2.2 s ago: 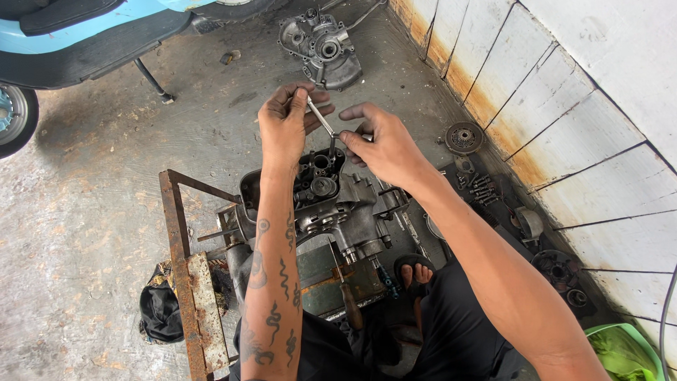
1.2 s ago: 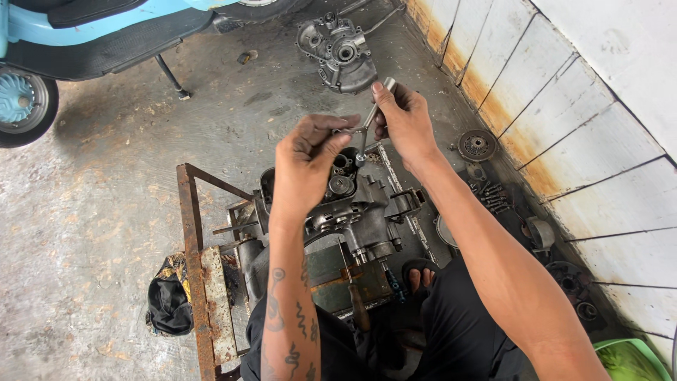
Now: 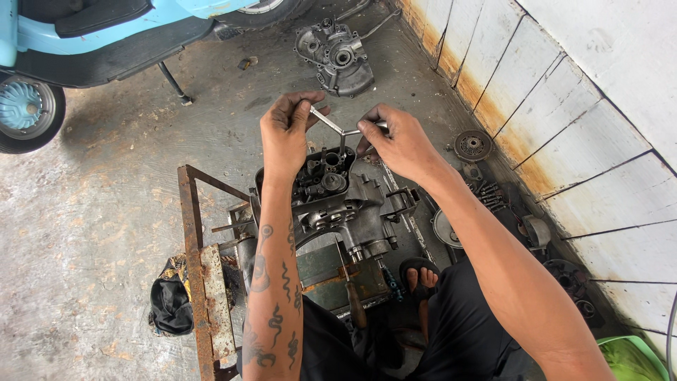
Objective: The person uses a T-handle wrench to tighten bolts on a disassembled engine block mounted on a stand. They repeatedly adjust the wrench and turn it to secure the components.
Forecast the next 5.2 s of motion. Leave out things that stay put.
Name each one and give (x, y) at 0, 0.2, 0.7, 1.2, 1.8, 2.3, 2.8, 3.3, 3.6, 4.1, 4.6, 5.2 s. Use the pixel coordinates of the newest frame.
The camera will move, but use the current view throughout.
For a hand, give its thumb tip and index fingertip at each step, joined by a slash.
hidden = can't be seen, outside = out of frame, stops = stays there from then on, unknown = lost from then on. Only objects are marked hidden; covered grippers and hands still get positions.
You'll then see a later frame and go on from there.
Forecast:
left hand: (306, 100)/(316, 97) (313, 106)/(323, 103) (366, 154)/(364, 142) (354, 149)/(358, 139) (303, 116)/(314, 107) (314, 130)/(325, 126) (354, 151)/(347, 140) (296, 119)/(301, 109) (300, 115)/(311, 115) (315, 127)/(318, 118) (337, 141)/(340, 123) (294, 109)/(300, 92)
right hand: (362, 128)/(360, 133) (373, 117)/(372, 113) (339, 83)/(343, 98) (360, 82)/(356, 96) (376, 119)/(375, 130) (380, 103)/(377, 113) (351, 88)/(347, 100) (365, 122)/(365, 129) (370, 120)/(367, 128) (371, 103)/(391, 98) (361, 89)/(355, 103) (363, 126)/(361, 139)

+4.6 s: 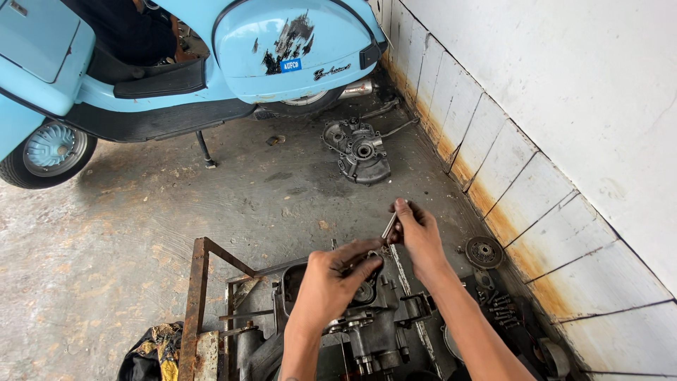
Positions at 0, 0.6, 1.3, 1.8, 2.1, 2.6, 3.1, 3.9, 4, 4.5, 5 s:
Y-shaped metal socket wrench: (384, 237) (372, 244) (381, 241) (383, 239) (381, 238) (375, 244) (372, 241) (381, 245) stops
left hand: (380, 262)/(383, 243) (339, 221)/(346, 206) (358, 212)/(362, 205) (385, 260)/(377, 252) (354, 228)/(354, 220) (356, 202)/(359, 194) (348, 207)/(351, 200) (372, 256)/(369, 248) (365, 248)/(365, 240) (380, 257)/(380, 249) (395, 277)/(404, 261)
right hand: (397, 204)/(388, 214) (399, 244)/(396, 255) (405, 222)/(407, 235) (399, 196)/(397, 211) (412, 212)/(415, 225) (390, 251)/(393, 254) (400, 241)/(400, 236) (407, 205)/(403, 207) (408, 212)/(406, 216) (405, 221)/(401, 214) (386, 204)/(379, 202)

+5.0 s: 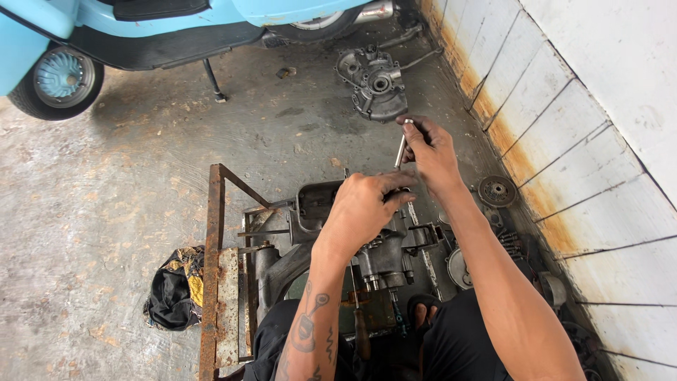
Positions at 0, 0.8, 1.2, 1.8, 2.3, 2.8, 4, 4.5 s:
Y-shaped metal socket wrench: (398, 165) (365, 179) (361, 176) (355, 175) (356, 181) (361, 183) (363, 179) (365, 189)
left hand: (411, 191)/(421, 176) (319, 158)/(331, 151) (320, 159)/(333, 151) (317, 150)/(328, 141) (334, 148)/(340, 136) (330, 154)/(337, 151) (341, 188)/(354, 163) (339, 161)/(347, 144)
right hand: (405, 123)/(397, 122) (405, 162)/(413, 157) (399, 164)/(405, 158) (389, 174)/(395, 169) (380, 189)/(374, 185) (396, 186)/(383, 169) (390, 148)/(386, 143) (381, 188)/(373, 180)

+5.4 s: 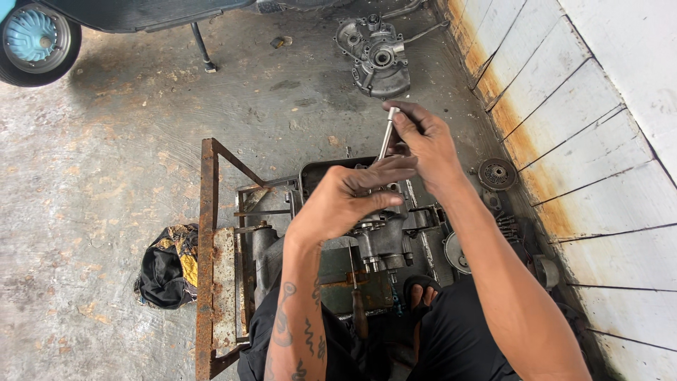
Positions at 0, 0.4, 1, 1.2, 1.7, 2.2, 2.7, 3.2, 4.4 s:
Y-shaped metal socket wrench: (382, 156) (377, 157) (391, 167) (389, 163) (374, 168) (374, 166) (373, 164) (386, 168) (417, 135)
left hand: (409, 201)/(416, 172) (381, 159)/(387, 146) (396, 115)/(395, 100) (391, 106)/(389, 89) (367, 102)/(375, 104) (361, 176)/(361, 166) (375, 161)/(371, 155) (376, 139)/(375, 121) (403, 119)/(403, 109)
right hand: (396, 118)/(386, 109) (371, 117)/(370, 117) (394, 193)/(393, 170) (402, 186)/(392, 179) (393, 203)/(382, 171) (411, 149)/(412, 132) (390, 143)/(384, 141) (393, 222)/(381, 174) (444, 146)/(436, 138)

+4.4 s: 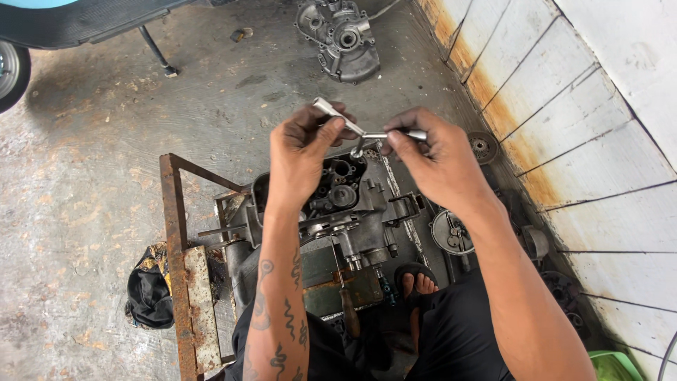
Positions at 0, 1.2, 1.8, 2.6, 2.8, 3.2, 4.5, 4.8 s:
Y-shaped metal socket wrench: (364, 135) (363, 147) (364, 145) (364, 146) (372, 153) (363, 150) (361, 131) (361, 141)
left hand: (345, 120)/(345, 108) (336, 107)/(332, 98) (368, 174)/(359, 161) (358, 101)/(362, 81) (376, 92)/(375, 78) (367, 86)/(365, 81) (393, 183)/(392, 170) (384, 150)/(387, 145)
right hand: (395, 144)/(387, 135) (393, 150)/(380, 131) (372, 104)/(377, 94) (361, 195)/(364, 147) (357, 190)/(358, 168) (370, 178)/(365, 167) (368, 103)/(358, 89) (386, 145)/(376, 107)

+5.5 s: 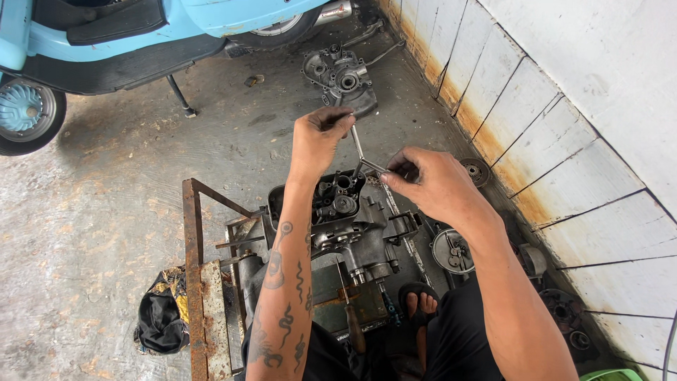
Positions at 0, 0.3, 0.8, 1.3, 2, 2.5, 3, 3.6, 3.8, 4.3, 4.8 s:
left hand: (354, 120)/(352, 112) (338, 130)/(336, 131) (387, 185)/(389, 181) (356, 128)/(354, 105) (335, 143)/(335, 141) (391, 182)/(391, 175) (354, 117)/(354, 110) (342, 149)/(335, 148) (365, 180)/(354, 175) (348, 152)/(350, 139) (353, 119)/(343, 109)
right hand: (385, 178)/(388, 173) (401, 156)/(406, 150) (373, 131)/(356, 118) (381, 204)/(381, 146) (405, 153)/(410, 151) (379, 132)/(360, 118) (388, 186)/(380, 160) (397, 147)/(409, 149) (383, 134)/(383, 127) (399, 175)/(382, 146) (383, 187)/(386, 194)

